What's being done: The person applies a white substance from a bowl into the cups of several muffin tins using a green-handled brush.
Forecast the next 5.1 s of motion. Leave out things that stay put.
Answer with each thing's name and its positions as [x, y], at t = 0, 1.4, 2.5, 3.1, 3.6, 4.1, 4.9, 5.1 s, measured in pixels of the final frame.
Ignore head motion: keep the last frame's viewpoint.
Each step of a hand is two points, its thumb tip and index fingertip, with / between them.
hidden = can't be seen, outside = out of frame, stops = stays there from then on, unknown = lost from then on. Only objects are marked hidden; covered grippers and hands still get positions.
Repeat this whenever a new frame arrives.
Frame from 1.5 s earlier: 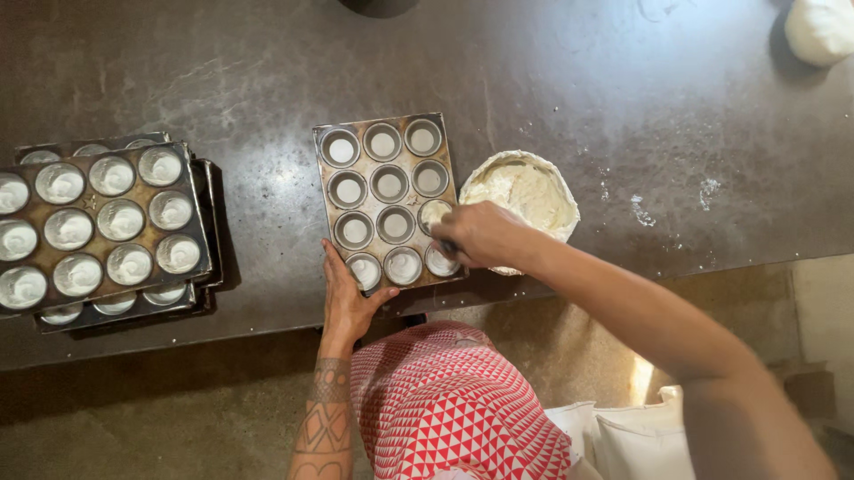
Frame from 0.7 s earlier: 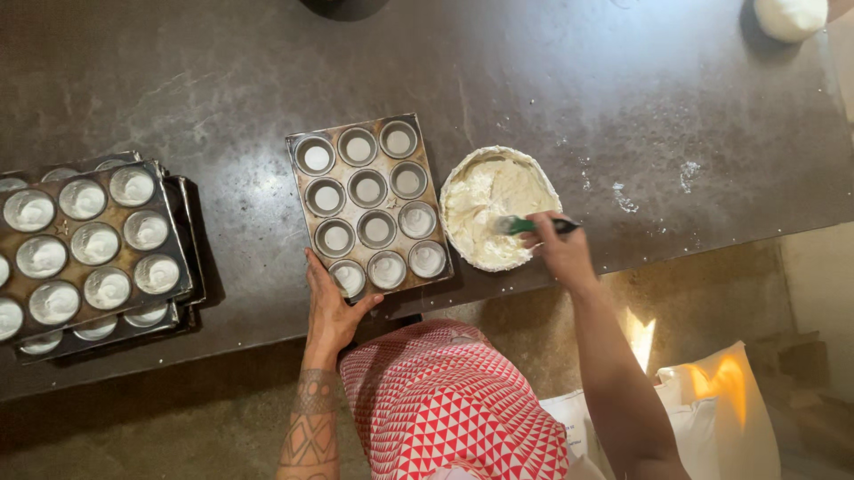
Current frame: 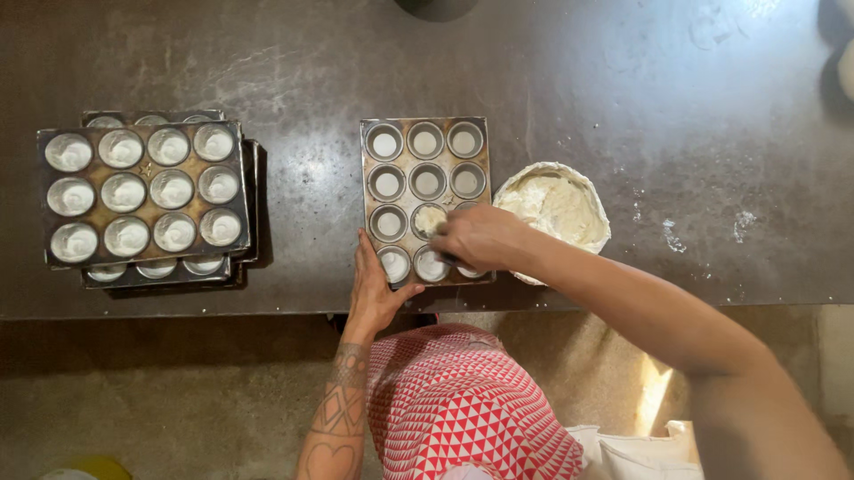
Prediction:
green-handled brush: [443, 237] [435, 249] [590, 247] [499, 204] [511, 189] [576, 250] [427, 178] [463, 174]
right hand: [448, 258]/[442, 250] [471, 276]/[435, 262] [602, 235]/[589, 241] [518, 224]/[492, 211] [546, 182]/[513, 181] [593, 239]/[580, 243] [416, 186]/[425, 185] [476, 147]/[457, 158]

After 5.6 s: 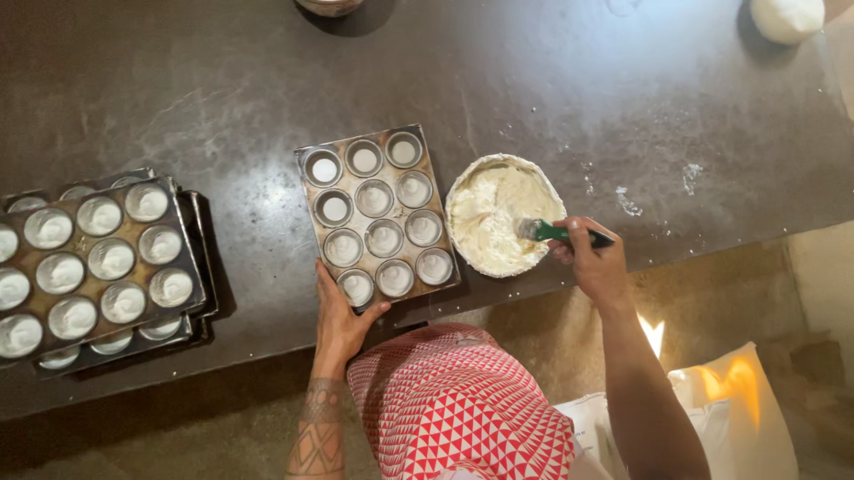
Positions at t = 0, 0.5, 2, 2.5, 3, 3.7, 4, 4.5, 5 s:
green-handled brush: [555, 232] [488, 231] [524, 239] [420, 170] [457, 145] [538, 225] [440, 204] [376, 130] [562, 190]
right hand: [575, 223]/[559, 227] [509, 228]/[503, 221] [524, 233]/[518, 235] [441, 187]/[420, 179] [504, 156]/[471, 151] [555, 213]/[538, 215] [452, 223]/[445, 202] [363, 114]/[378, 137] [574, 180]/[559, 181]

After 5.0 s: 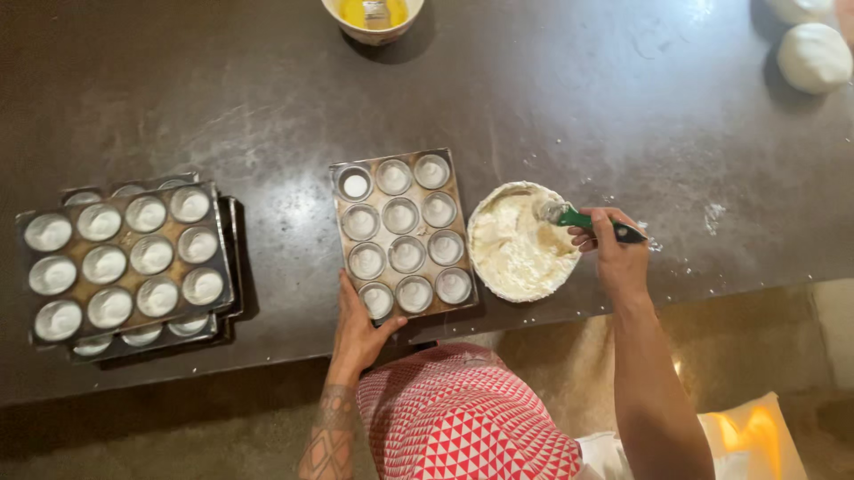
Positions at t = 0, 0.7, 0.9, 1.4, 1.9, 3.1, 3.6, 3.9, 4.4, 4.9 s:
green-handled brush: [586, 221] [455, 220] [382, 208] [390, 175] [471, 274] [526, 257] [468, 289] [472, 304] [538, 286] [540, 280]
twelve-cup metal muffin tin: [403, 235] [403, 235] [403, 235] [403, 235] [406, 226] [210, 226] [158, 237] [115, 280] stops
left hand: [405, 321]/[338, 272] [405, 321]/[339, 273] [405, 324]/[337, 275] [407, 325]/[341, 272] [402, 312]/[349, 289] [155, 336]/[151, 317] [106, 332]/[102, 326] [169, 383]/[142, 385] [385, 327]/[314, 277] [400, 329]/[333, 278]
right hand: [599, 212]/[584, 212] [466, 242]/[457, 221] [414, 221]/[381, 219] [409, 157]/[388, 167] [500, 272]/[476, 269] [565, 265]/[538, 253] [501, 293]/[481, 281] [493, 305]/[479, 296] [537, 284]/[533, 280] [551, 279]/[550, 272]

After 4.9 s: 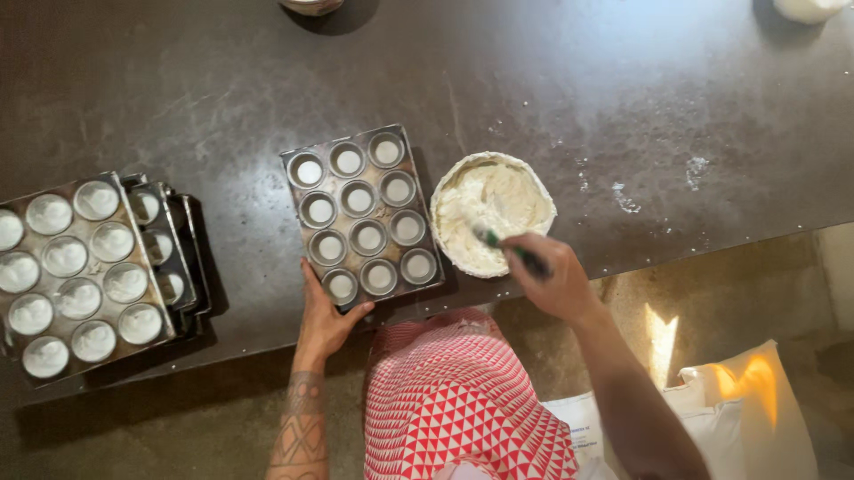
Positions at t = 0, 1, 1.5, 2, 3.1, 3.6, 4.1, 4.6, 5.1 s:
green-handled brush: [504, 245] [535, 241] [505, 206] [390, 290] [482, 258] [345, 304] [461, 271] [507, 240] [411, 241]
right hand: [516, 244]/[515, 236] [557, 242]/[544, 230] [502, 208]/[502, 205] [406, 317]/[401, 308] [485, 252]/[487, 246] [355, 321]/[344, 316] [496, 267]/[469, 259] [499, 233]/[501, 237] [418, 257]/[412, 250]

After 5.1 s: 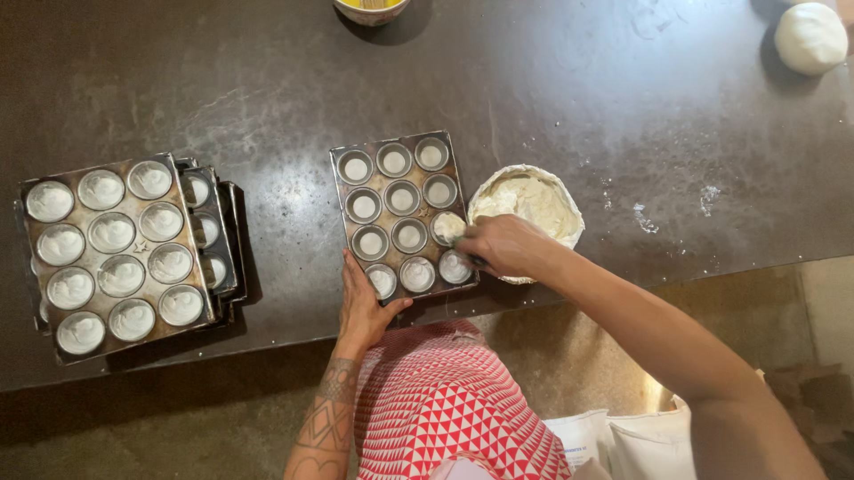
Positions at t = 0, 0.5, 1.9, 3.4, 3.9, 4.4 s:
green-handled brush: [462, 241] [543, 240] [459, 237] [380, 221] [574, 238] [540, 228]
right hand: [467, 256]/[460, 250] [574, 245]/[552, 237] [488, 237]/[467, 233] [365, 223]/[373, 230] [596, 229]/[578, 232] [562, 221]/[556, 220]

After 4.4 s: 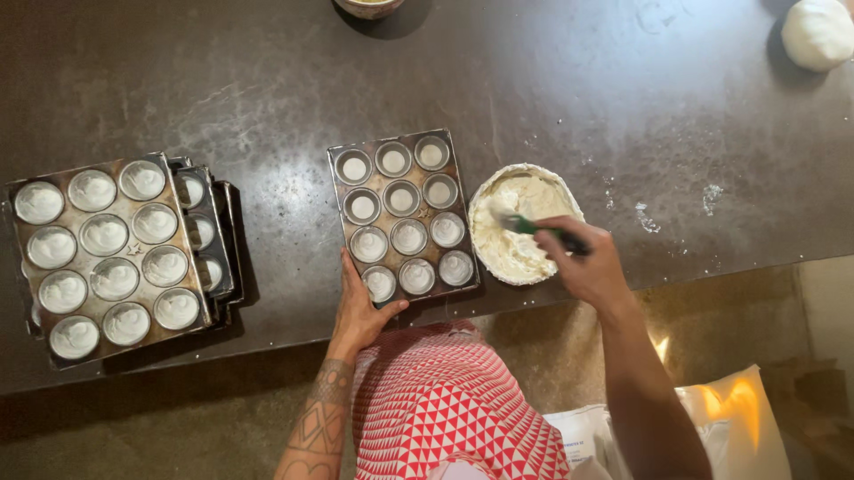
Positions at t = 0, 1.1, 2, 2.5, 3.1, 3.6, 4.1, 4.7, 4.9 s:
green-handled brush: [536, 229] [576, 241] [407, 176] [570, 238] [477, 242] [360, 185] [550, 239] [537, 224] [471, 183]
right hand: [559, 222]/[553, 221] [591, 229]/[576, 235] [395, 165]/[413, 186] [589, 230]/[571, 230] [495, 253]/[491, 238] [349, 202]/[355, 201] [573, 231]/[556, 233] [557, 218]/[552, 215] [482, 208]/[471, 188]

